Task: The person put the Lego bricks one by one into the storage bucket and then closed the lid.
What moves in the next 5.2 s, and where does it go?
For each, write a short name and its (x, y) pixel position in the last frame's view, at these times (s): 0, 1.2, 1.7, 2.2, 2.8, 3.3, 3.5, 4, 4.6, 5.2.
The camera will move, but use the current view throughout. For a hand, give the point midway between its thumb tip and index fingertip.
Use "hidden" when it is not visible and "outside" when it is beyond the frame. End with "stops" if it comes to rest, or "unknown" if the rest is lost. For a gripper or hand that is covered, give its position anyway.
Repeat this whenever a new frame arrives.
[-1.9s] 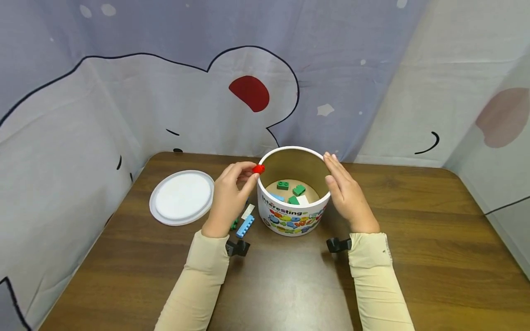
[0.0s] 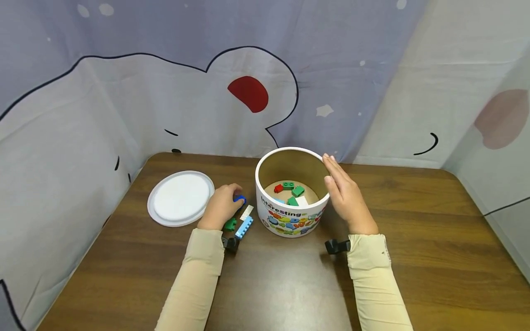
dark blue brick: (240, 200) (242, 188) (244, 176) (258, 172) hidden hidden hidden hidden hidden hidden
left hand: (240, 194) (243, 186) (245, 173) (258, 170) (265, 174) (246, 175) (238, 184) (233, 209) (230, 219) (229, 213)

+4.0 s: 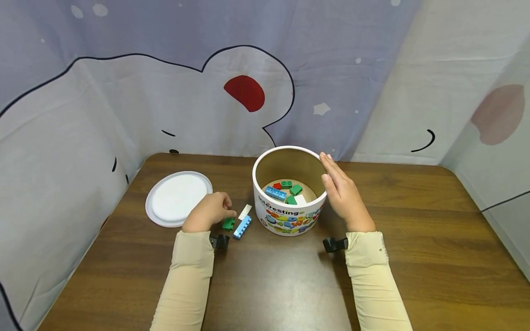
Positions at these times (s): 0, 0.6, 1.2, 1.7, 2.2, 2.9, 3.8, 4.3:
green brick: (229, 223) (227, 225) (226, 222) (234, 205) (243, 187) (251, 170) hidden hidden
left hand: (231, 209) (228, 219) (227, 213) (234, 200) (241, 182) (247, 169) (260, 175) (243, 169)

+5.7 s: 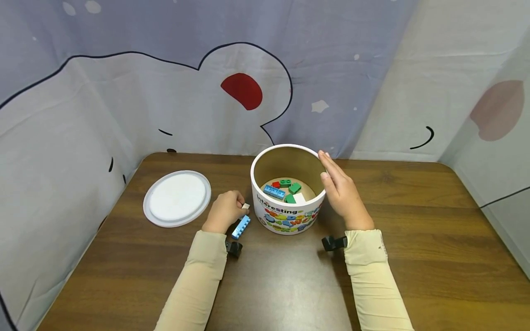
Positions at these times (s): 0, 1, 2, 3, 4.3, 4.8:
long white brick: (244, 208) (242, 199) (243, 179) (282, 197) stops
left hand: (243, 207) (240, 198) (241, 179) (260, 174) (243, 212) (242, 219)

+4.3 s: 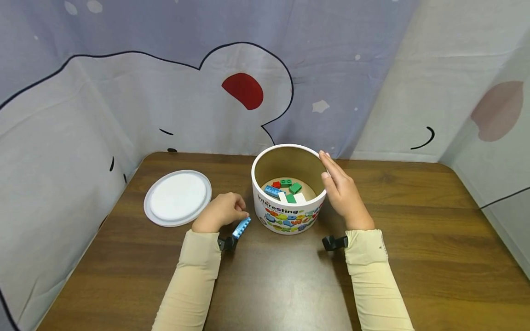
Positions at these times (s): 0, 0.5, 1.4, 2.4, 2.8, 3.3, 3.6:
long light blue brick: (242, 227) (241, 227) (238, 223) (240, 192) (239, 172) (275, 167) hidden
left hand: (243, 212) (243, 218) (239, 214) (236, 181) (232, 162) (268, 156) (281, 158)

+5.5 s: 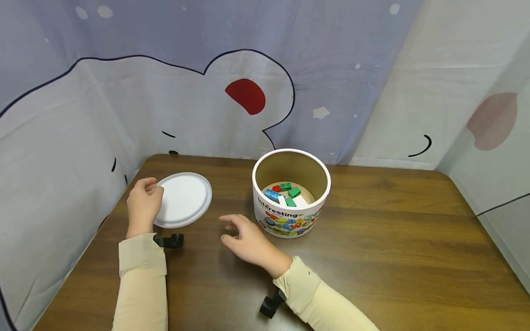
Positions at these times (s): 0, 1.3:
round white bucket lid: (179, 200) (185, 187)
right hand: (220, 225) (207, 214)

